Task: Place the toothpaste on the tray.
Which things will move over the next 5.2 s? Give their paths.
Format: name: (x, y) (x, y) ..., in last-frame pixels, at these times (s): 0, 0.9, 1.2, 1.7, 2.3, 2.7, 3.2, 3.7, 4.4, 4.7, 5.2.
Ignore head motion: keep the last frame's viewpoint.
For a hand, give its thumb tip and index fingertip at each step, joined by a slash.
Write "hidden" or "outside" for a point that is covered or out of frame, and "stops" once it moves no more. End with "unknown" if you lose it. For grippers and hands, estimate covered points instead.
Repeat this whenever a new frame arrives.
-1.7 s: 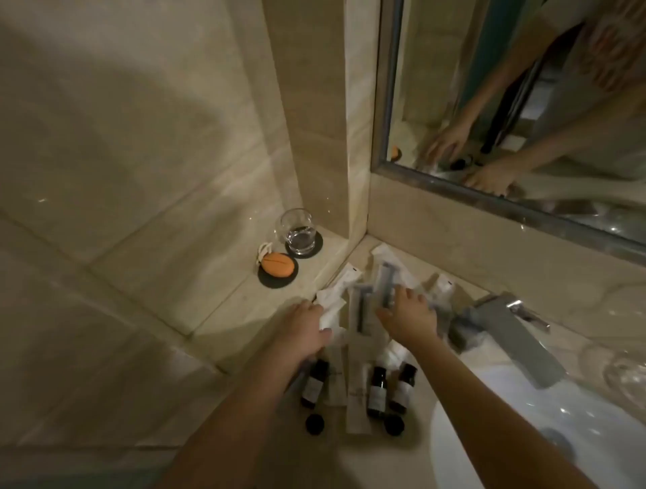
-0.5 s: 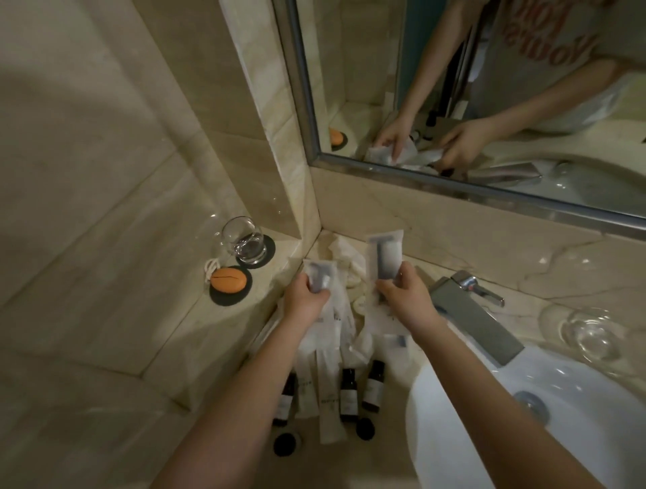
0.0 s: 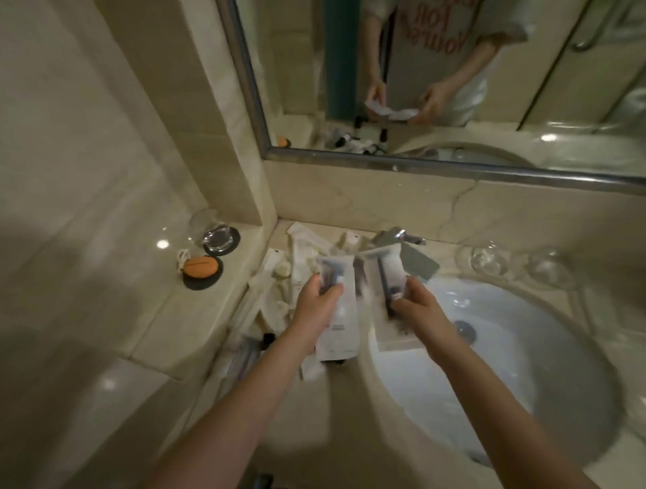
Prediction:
wrapped razor and small tube kit: (337, 308) (621, 343) outside outside outside outside outside stops
wrapped razor and small tube kit: (390, 295) outside outside outside outside outside outside outside stops
wrapped razor and small tube kit: (353, 274) (353, 274) (353, 274) (353, 274) (353, 274) (353, 274) (353, 274) (353, 274) (353, 274) (349, 274) (316, 278)
left hand: (341, 283)/(336, 289) (640, 331)/(639, 321) outside outside outside outside outside (594, 311)/(556, 292) (309, 308)/(299, 296) (314, 287)/(306, 277) (308, 273)/(303, 232)
right hand: (393, 303)/(386, 288) outside outside outside outside outside outside (640, 331)/(633, 304) (362, 315)/(362, 299) (343, 288)/(359, 278) (326, 284)/(330, 283)

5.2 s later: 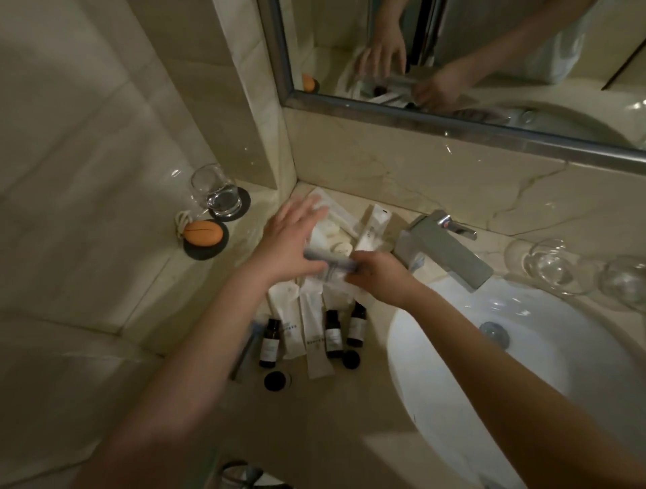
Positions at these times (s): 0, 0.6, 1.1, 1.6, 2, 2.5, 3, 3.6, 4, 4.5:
wrapped razor and small tube kit: (335, 265) (218, 260) (191, 273) (235, 247) (435, 265) outside outside outside outside outside
wrapped razor and small tube kit: (245, 350) (237, 356) (216, 364) (305, 274) (549, 319) outside outside outside outside outside
left hand: (326, 262)/(325, 209) (218, 286)/(214, 291) (200, 299)/(196, 303) (245, 272)/(241, 263) (444, 296)/(438, 284) outside outside outside outside outside
right hand: (346, 275)/(351, 275) (253, 353)/(235, 327) (224, 347)/(212, 335) (304, 276)/(303, 263) (532, 297)/(534, 285) outside outside outside outside outside

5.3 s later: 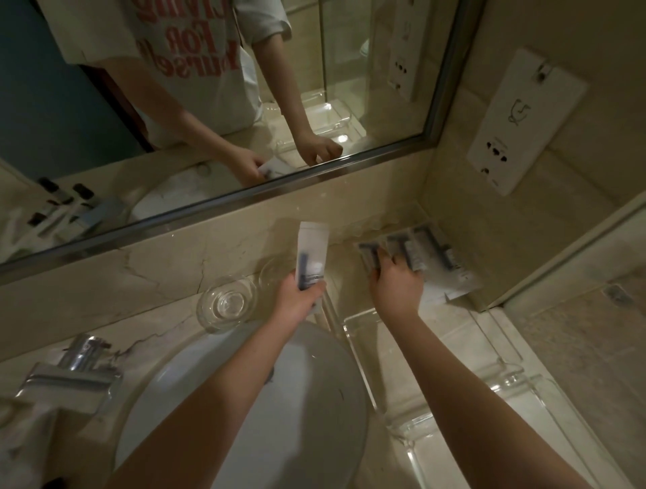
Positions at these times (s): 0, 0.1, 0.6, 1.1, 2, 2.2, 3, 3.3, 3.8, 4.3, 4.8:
wrapped razor and small tube kit: (311, 262) (314, 261) (334, 275) (346, 285) (351, 281) (334, 266) (352, 281) (346, 286) (342, 277) (347, 279) (347, 279)
left hand: (323, 283)/(319, 278) (326, 283)/(323, 279) (321, 283)/(314, 273) (334, 257)/(323, 248) (343, 260)/(342, 258) (327, 240)/(327, 244) (334, 261)/(332, 262) (330, 266)/(324, 267) (369, 294)/(350, 260) (382, 293)/(376, 261) (384, 293)/(374, 262)
right hand: (377, 266)/(381, 249) (375, 262)/(382, 245) (354, 260)/(356, 261) (372, 301)/(371, 300) (362, 298)/(370, 283) (328, 307)/(344, 264) (371, 306)/(369, 313) (390, 305)/(395, 321) (396, 301)/(395, 320) (462, 280)/(458, 296) (460, 285)/(468, 298)

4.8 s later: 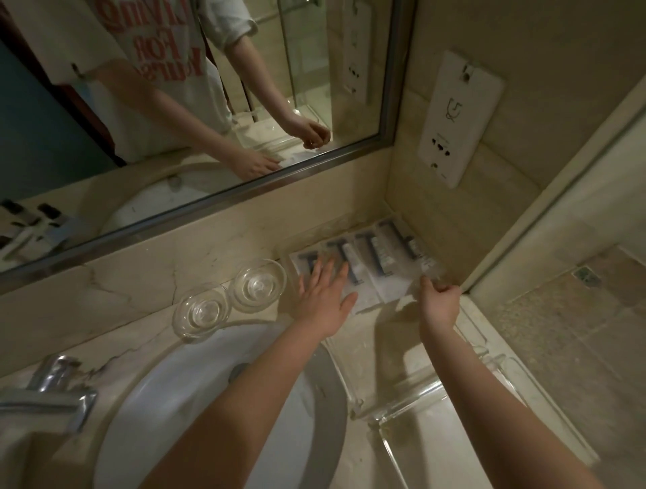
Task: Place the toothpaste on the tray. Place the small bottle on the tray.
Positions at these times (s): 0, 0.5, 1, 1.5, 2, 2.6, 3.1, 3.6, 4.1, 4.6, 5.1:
small dark bottle with white label: hidden outside outside outside outside (103, 460) (329, 316) (376, 227) (365, 201) (371, 200) (371, 200)
small dark bottle with white label: hidden outside outside outside outside outside (260, 327) (300, 242) (301, 230) (304, 233) (307, 227)
left hand: (353, 289)/(343, 260) (243, 339)/(239, 310) outside outside outside (55, 454)/outside (266, 305)/(258, 315) (300, 243)/(298, 231) (300, 233)/(298, 220) (301, 235)/(301, 221) (303, 227)/(306, 209)
right hand: (425, 276)/(433, 287) (283, 337)/(287, 309) outside outside outside (129, 424)/(122, 402) (329, 300)/(337, 292) (376, 223)/(380, 215) (362, 201)/(365, 189) (369, 198)/(370, 186) (370, 206)/(382, 186)

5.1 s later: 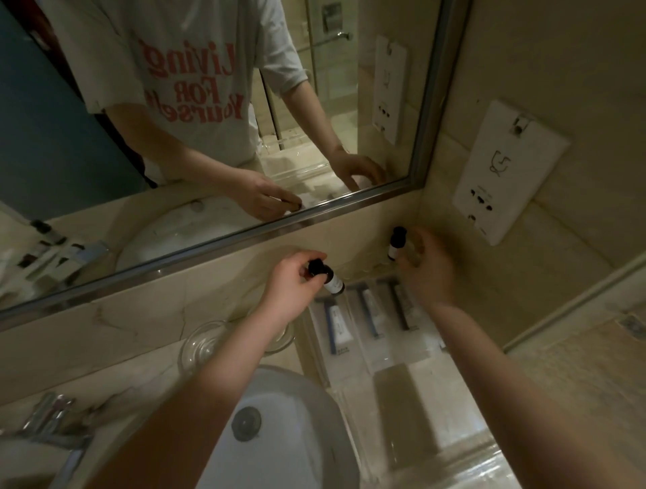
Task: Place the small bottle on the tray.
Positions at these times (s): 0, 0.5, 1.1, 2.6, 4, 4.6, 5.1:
small dark bottle with white label: (326, 276) (354, 274) (366, 249) (380, 245) stops
small dark bottle with white label: outside outside outside outside outside outside (277, 401)
small dark bottle with white label: outside outside outside outside outside outside (190, 419)
left hand: (322, 273)/(325, 254) (349, 268)/(353, 244) (372, 238)/(370, 231) (237, 363)/(224, 334) outside outside (199, 419)/(176, 412)
right hand: (396, 252)/(409, 230) (354, 294)/(351, 275) (397, 248)/(407, 232) (287, 374)/(294, 348) outside outside (259, 425)/(264, 392)

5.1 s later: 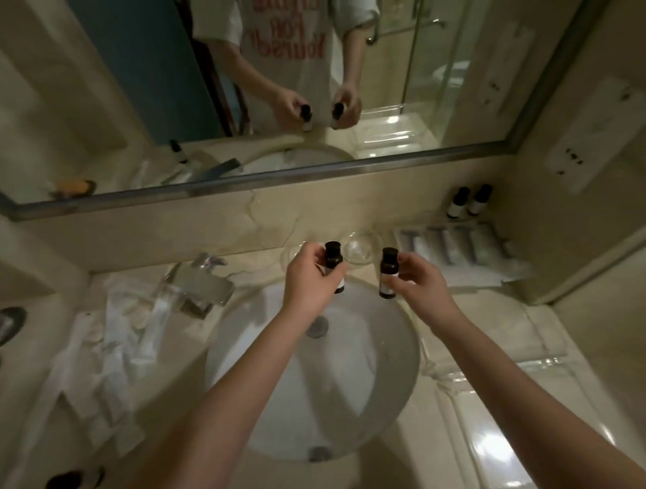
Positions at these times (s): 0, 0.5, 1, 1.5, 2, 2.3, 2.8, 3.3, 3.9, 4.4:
small dark bottle with white label: (389, 272) (457, 211) (443, 197) (443, 194) (442, 194) (443, 194) (445, 196) stops
small dark bottle with white label: (334, 266) (409, 199) (397, 192) (405, 195) (405, 200) (407, 199) (429, 193) stops
left hand: (345, 263)/(330, 257) (404, 214)/(392, 208) (395, 210)/(385, 202) (408, 208)/(395, 201) (408, 212)/(392, 205) (412, 210)/(400, 203) (427, 197)/(419, 204) (428, 198)/(419, 204) (428, 199)/(415, 194) (372, 222)/(358, 208)
right hand: (381, 278)/(385, 261) (444, 223)/(452, 212) (437, 205)/(441, 194) (441, 208)/(448, 190) (443, 212)/(446, 196) (443, 200)/(445, 188) (449, 193)/(440, 186) (450, 193)/(439, 189) (452, 192)/(445, 179) (405, 225)/(404, 206)

